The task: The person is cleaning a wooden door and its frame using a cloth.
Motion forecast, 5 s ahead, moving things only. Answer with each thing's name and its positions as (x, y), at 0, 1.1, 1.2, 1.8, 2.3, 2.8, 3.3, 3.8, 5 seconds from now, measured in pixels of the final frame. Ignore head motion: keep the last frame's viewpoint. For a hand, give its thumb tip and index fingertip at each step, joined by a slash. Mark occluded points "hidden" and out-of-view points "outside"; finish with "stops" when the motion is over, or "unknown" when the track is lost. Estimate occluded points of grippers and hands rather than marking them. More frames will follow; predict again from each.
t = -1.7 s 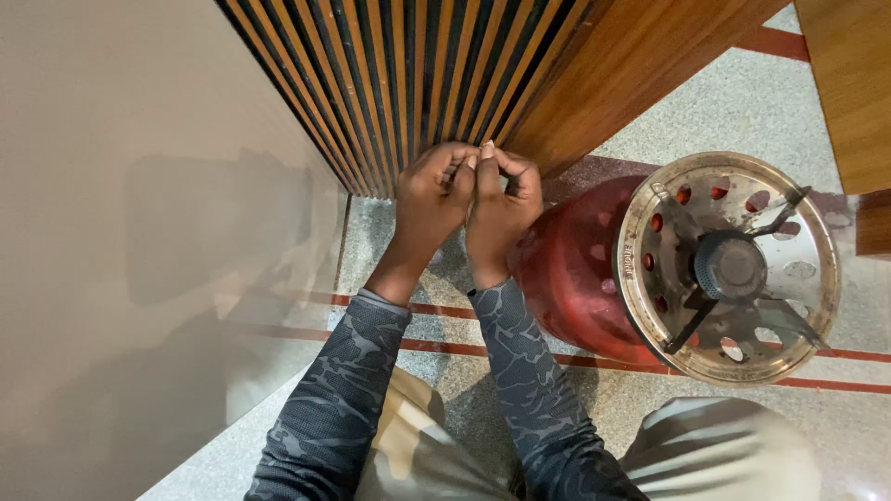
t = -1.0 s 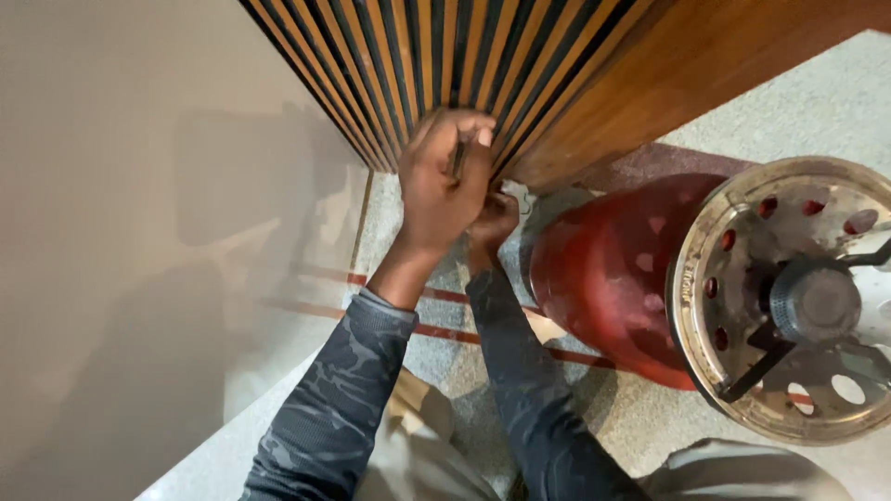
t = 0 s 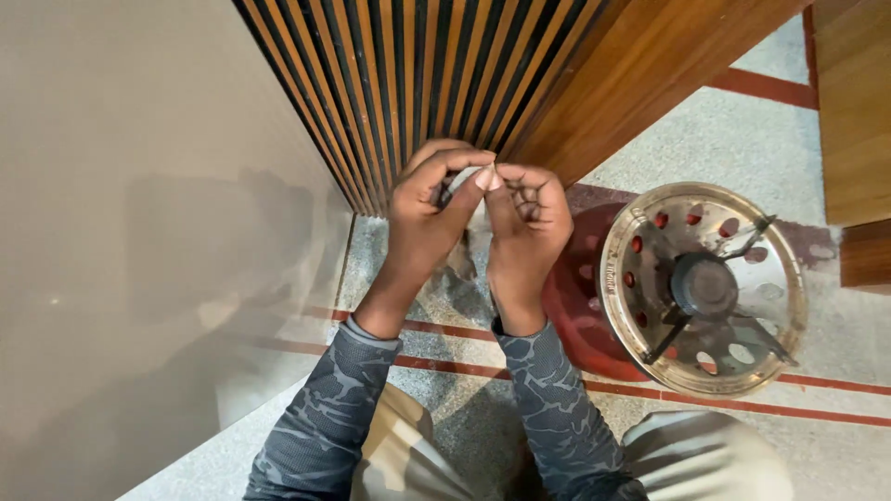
off-white cleaning cloth: (471, 198) (443, 227) (441, 234) (471, 144) (451, 182) (456, 192) (478, 151) (457, 154) (475, 169)
left hand: (486, 175)/(486, 158) (461, 113)/(470, 84) (455, 121)/(474, 87) (450, 180)/(463, 147) (432, 184)/(433, 164) (458, 210)/(456, 170) (489, 173)/(480, 115) (467, 166)/(465, 111) (458, 229)/(464, 179)
right hand: (494, 177)/(500, 174) (475, 149)/(477, 92) (470, 158)/(475, 97) (427, 207)/(472, 148) (447, 210)/(469, 165) (443, 212)/(468, 166) (482, 175)/(503, 103) (443, 174)/(489, 98) (461, 225)/(476, 176)

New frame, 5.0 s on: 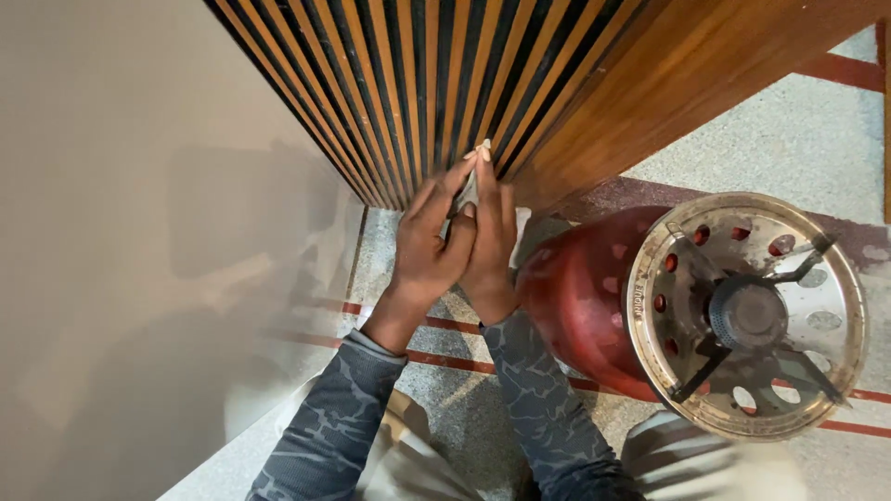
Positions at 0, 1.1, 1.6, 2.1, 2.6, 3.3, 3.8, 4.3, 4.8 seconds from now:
off-white cleaning cloth: (483, 147) (482, 214) (481, 239) (473, 246) (466, 259) (447, 178) (473, 89) (416, 212) (428, 248)
left hand: (465, 208)/(471, 156) (483, 215)/(486, 192) (473, 231)/(471, 227) (475, 228)/(474, 210) (468, 223)/(468, 208) (441, 116)/(436, 88) (416, 93)/(426, 48) (433, 73)/(422, 27) (437, 180)/(434, 167)
right hand: (469, 205)/(485, 155) (482, 210)/(478, 199) (472, 255)/(478, 228) (479, 261)/(478, 210) (483, 227)/(479, 221) (461, 120)/(464, 107) (465, 38)/(483, 37) (451, 70)/(442, 13) (441, 171)/(443, 148)

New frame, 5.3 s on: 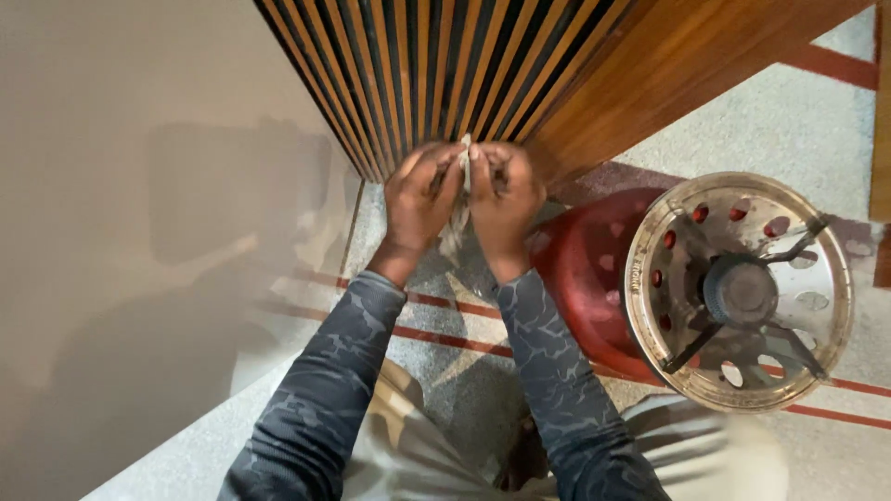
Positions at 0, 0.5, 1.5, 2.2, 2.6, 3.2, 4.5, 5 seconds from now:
off-white cleaning cloth: (461, 202) (450, 230) (493, 220) (485, 206) (427, 210) (276, 151) (199, 233) (321, 125)
left hand: (459, 164)/(457, 148) (450, 165)/(447, 155) (488, 210)/(492, 208) (484, 185)/(486, 174) (412, 188)/(416, 175) outside unknown
right hand: (478, 152)/(484, 152) (461, 154)/(472, 164) (503, 197)/(493, 206) (501, 191)/(499, 189) (426, 217)/(440, 184) outside (169, 57)/outside (322, 208)/(339, 175)

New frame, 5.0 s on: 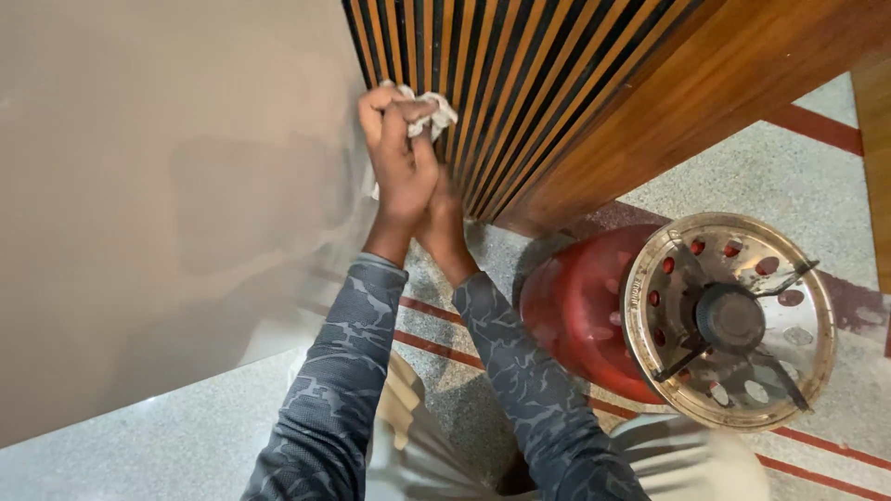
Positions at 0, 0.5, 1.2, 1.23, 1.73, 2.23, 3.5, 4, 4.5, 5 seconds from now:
off-white cleaning cloth: (425, 118) (427, 160) (483, 186) (484, 190) (496, 270) (595, 74) hidden (432, 34) (413, 176) (412, 188)
left hand: (414, 137)/(429, 112) (406, 149)/(404, 131) (457, 192)/(423, 160) (460, 196)/(427, 164) (497, 240)/(492, 243) (584, 143)/(600, 97) unknown
right hand: (400, 193)/(419, 166) (457, 200)/(454, 196) (448, 204)/(441, 181) (450, 210)/(444, 192) (524, 223)/(523, 219) (613, 114)/(635, 101) (538, 3)/(537, 2) (416, 92)/(419, 54) (405, 206)/(398, 186) (405, 222)/(399, 206)

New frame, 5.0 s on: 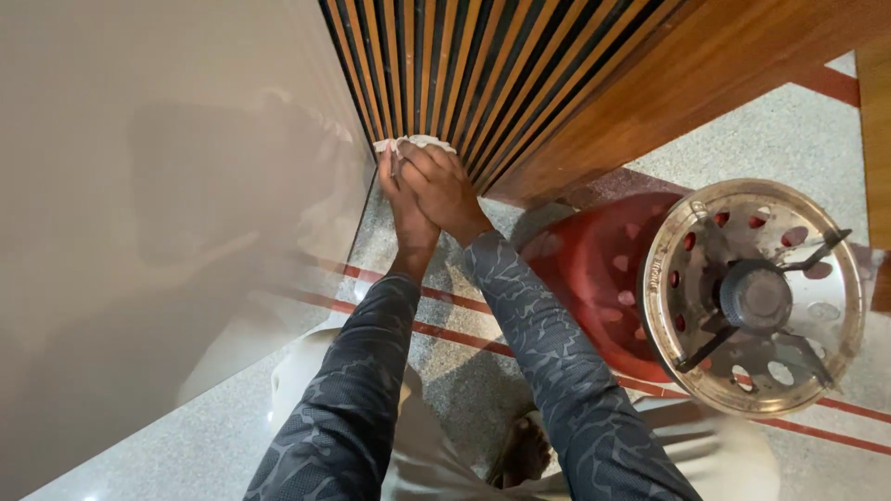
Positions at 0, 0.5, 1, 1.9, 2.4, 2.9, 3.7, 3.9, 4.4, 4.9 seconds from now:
off-white cleaning cloth: (415, 146) (435, 282) (454, 253) (490, 197) (533, 52) hidden hidden hidden (744, 93) (633, 169)
left hand: (437, 175)/(397, 147) (473, 231)/(478, 202) unknown
right hand: (408, 184)/(400, 166) (455, 213)/(441, 195) (658, 9)/outside (504, 219)/(511, 202) (585, 127)/(614, 105) unknown

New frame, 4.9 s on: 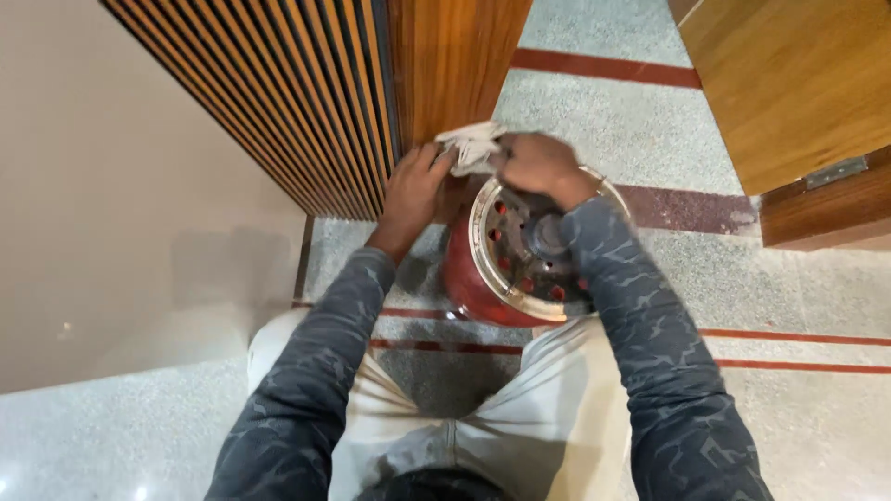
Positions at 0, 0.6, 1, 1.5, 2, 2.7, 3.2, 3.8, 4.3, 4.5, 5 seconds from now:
off-white cleaning cloth: (471, 146) (476, 193) (381, 337) (348, 394) (367, 404) (399, 379) (392, 348) (296, 308) (320, 250) (449, 108) (484, 123)
red gas cylinder with steel burner top: (535, 250) (543, 257) (464, 310) (389, 328) (401, 328) (391, 289) (384, 257) (368, 244) (351, 265) stops
left hand: (443, 179)/(454, 146) (479, 218)/(463, 200) (408, 355)/(388, 329) (366, 392)/(341, 376) (389, 404)/(371, 379) (431, 369)/(414, 350) (412, 336)/(399, 316) (326, 307)/(307, 283) (336, 306)/(312, 272) (411, 166)/(430, 112) (459, 147)/(468, 124)
right hand: (493, 159)/(504, 152) (551, 182)/(552, 178) (411, 261)/(402, 244) (332, 312)/(313, 299) (297, 307)/(297, 275) (347, 201)/(392, 212) (334, 177)/(373, 185) (389, 165)/(400, 182) (428, 202)/(423, 149) (476, 136)/(487, 89) (488, 145)/(509, 113)

